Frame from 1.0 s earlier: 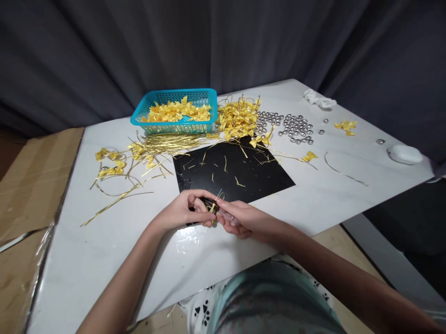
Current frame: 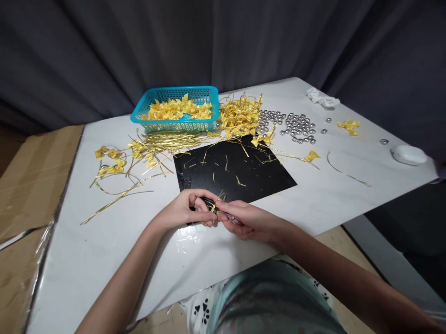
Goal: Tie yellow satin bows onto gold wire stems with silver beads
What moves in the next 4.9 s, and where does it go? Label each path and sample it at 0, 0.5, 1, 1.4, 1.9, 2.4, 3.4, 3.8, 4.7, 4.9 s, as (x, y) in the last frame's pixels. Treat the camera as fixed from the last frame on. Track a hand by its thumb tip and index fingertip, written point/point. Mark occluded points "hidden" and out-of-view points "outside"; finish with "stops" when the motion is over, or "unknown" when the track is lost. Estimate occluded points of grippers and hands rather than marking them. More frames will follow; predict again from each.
pink thread snips: (227, 216) (227, 216) (228, 216) (227, 216) (228, 218) (227, 216) (241, 182) (242, 185) (244, 192) (244, 192)
yellow satin bow with silver bead: (213, 212) (213, 212) (213, 211) (213, 212) (214, 211) (214, 211) (209, 210) (206, 212) (211, 193) (212, 193)
thin gold wire strand: (220, 197) (220, 196) (221, 197) (221, 197) (221, 198) (220, 198) (217, 195) (220, 192) (227, 186) (227, 184)
left hand: (218, 218)/(220, 205) (218, 218)/(220, 204) (218, 219)/(220, 203) (218, 218)/(221, 204) (217, 217)/(219, 201) (217, 216)/(220, 201) (213, 200)/(213, 177) (207, 195)/(208, 182) (207, 194)/(207, 191) (217, 198)/(218, 181)
right hand: (214, 200)/(224, 218) (214, 201)/(225, 218) (216, 201)/(227, 219) (214, 202)/(224, 220) (217, 204)/(229, 222) (213, 203)/(225, 219) (240, 186)/(241, 185) (208, 199)/(202, 198) (237, 178)/(244, 183) (234, 175)/(237, 182)

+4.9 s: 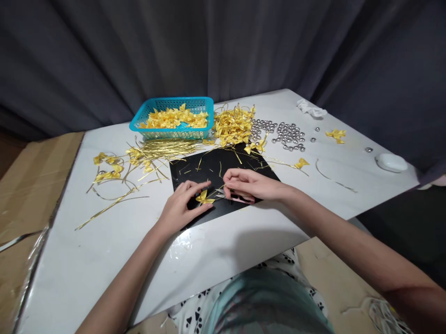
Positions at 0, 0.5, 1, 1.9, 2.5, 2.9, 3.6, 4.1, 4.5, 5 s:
yellow satin bow with silver bead: (204, 199) (190, 193) (193, 193) (201, 195) (200, 195) (202, 196) (212, 202) stops
thin gold wire strand: (218, 190) (217, 187) (221, 175) (227, 173) (225, 176) (225, 191) (228, 202) (231, 211) (226, 208) (230, 208)
left hand: (209, 203)/(211, 187) (189, 190)/(189, 194) (190, 195)/(194, 197) (203, 197)/(202, 188) (202, 196)/(197, 201) (203, 196)/(200, 197) (212, 206)/(213, 202) (213, 206)/(211, 203) (209, 204)/(212, 201) (208, 206)/(209, 208)
right hand: (224, 182)/(228, 188) (243, 181)/(247, 186) (250, 156)/(250, 160) (266, 144)/(271, 142) (251, 152)/(253, 155) (234, 171)/(232, 167) (219, 200)/(218, 203) (220, 200)/(219, 203) (221, 199)/(218, 203) (224, 196)/(219, 200)

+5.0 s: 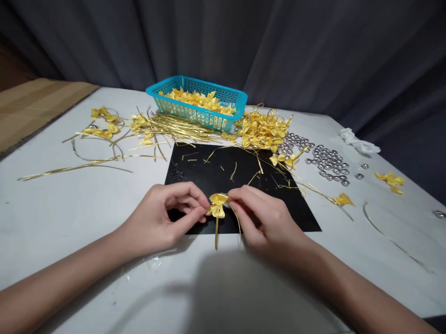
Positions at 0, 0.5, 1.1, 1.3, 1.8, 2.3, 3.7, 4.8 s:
pink thread snips: (248, 213) (248, 213) (248, 213) (248, 213) (248, 213) (248, 213) (268, 223) (257, 254)
yellow satin bow with silver bead: (217, 206) (215, 208) (218, 210) (217, 207) (202, 209) (179, 228) (178, 205) (188, 223)
thin gold wire strand: (238, 225) (225, 234) (225, 235) (227, 231) (221, 217) (225, 205) (238, 191) (236, 196)
left hand: (205, 210)/(206, 213) (213, 206)/(219, 192) (208, 210)/(210, 216) (204, 214)/(212, 213) (192, 217)/(198, 223) (189, 225)/(177, 238) (200, 205)/(204, 210) (214, 236)/(223, 219)
right hand: (233, 204)/(224, 207) (229, 207)/(224, 213) (232, 205)/(225, 208) (235, 205)/(226, 209) (242, 199)/(238, 205) (267, 184)/(262, 189) (273, 226)/(265, 226) (268, 247)/(278, 285)

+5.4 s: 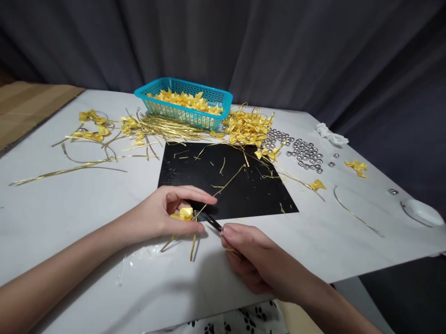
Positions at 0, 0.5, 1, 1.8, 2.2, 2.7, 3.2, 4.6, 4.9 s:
pink thread snips: (217, 226) (229, 224) (244, 208) (244, 206) (244, 206) (244, 206) hidden (244, 205) (251, 202)
yellow satin bow with silver bead: (184, 215) (184, 210) (184, 207) (192, 210) (195, 220) (193, 224) (194, 217) (203, 235) (203, 234)
left hand: (205, 229)/(215, 205) (207, 228)/(216, 201) (207, 224)/(214, 195) (201, 201)/(212, 193) (199, 202)/(199, 196) (196, 204)/(200, 204) (206, 202)/(203, 177) (213, 229)/(219, 219) (210, 235)/(219, 218)
right hand: (218, 227)/(234, 251) (212, 223)/(232, 241) (242, 212)/(250, 218) (208, 214)/(200, 220) (213, 218)/(203, 219) (210, 222)/(204, 224) (198, 210)/(201, 210) (245, 204)/(251, 192) (256, 205)/(254, 204)

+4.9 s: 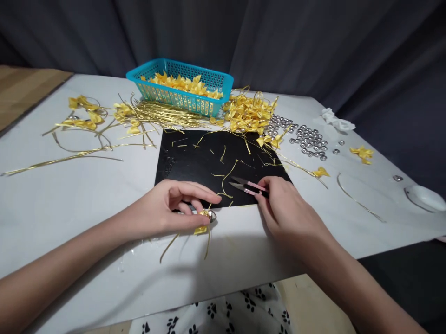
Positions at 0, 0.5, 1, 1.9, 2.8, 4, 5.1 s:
pink thread snips: (254, 189) (285, 202) (238, 245) (231, 225) (230, 235) (219, 228) (213, 225)
left hand: (212, 222)/(220, 205) (212, 231)/(222, 205) (209, 228)/(223, 207) (208, 228)/(223, 205) (209, 230)/(222, 204) (207, 224)/(219, 197) (204, 225)/(219, 198)
right hand: (259, 193)/(257, 191) (265, 204)/(282, 205) (234, 249)/(270, 284) (229, 224)/(233, 248) (229, 235)/(228, 257) (217, 230)/(235, 254) (211, 220)/(233, 253)

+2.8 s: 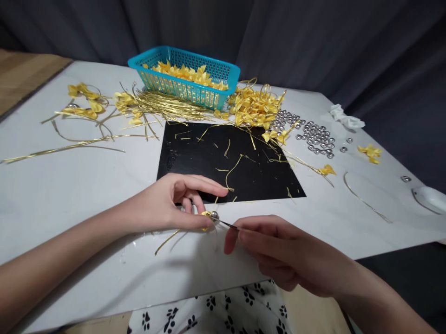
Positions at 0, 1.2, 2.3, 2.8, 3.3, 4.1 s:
pink thread snips: (237, 230) (223, 223) (219, 220) (230, 230) (271, 184) hidden
yellow satin bow with silver bead: (208, 219) (205, 214) (202, 216) (204, 212) (190, 227) (102, 170)
thin gold wire strand: (229, 173) (229, 173) (229, 173) (229, 173) (229, 173) (201, 153)
left hand: (213, 224)/(227, 199) (211, 219)/(223, 191) (208, 219)/(223, 193) (210, 218)/(223, 184) (194, 240)/(221, 214) (98, 175)/(152, 159)
right hand: (235, 231)/(232, 253) (221, 225)/(240, 249) (215, 214)/(237, 248) (227, 226)/(252, 260) (269, 180)/(281, 187) (258, 153)/(242, 156)

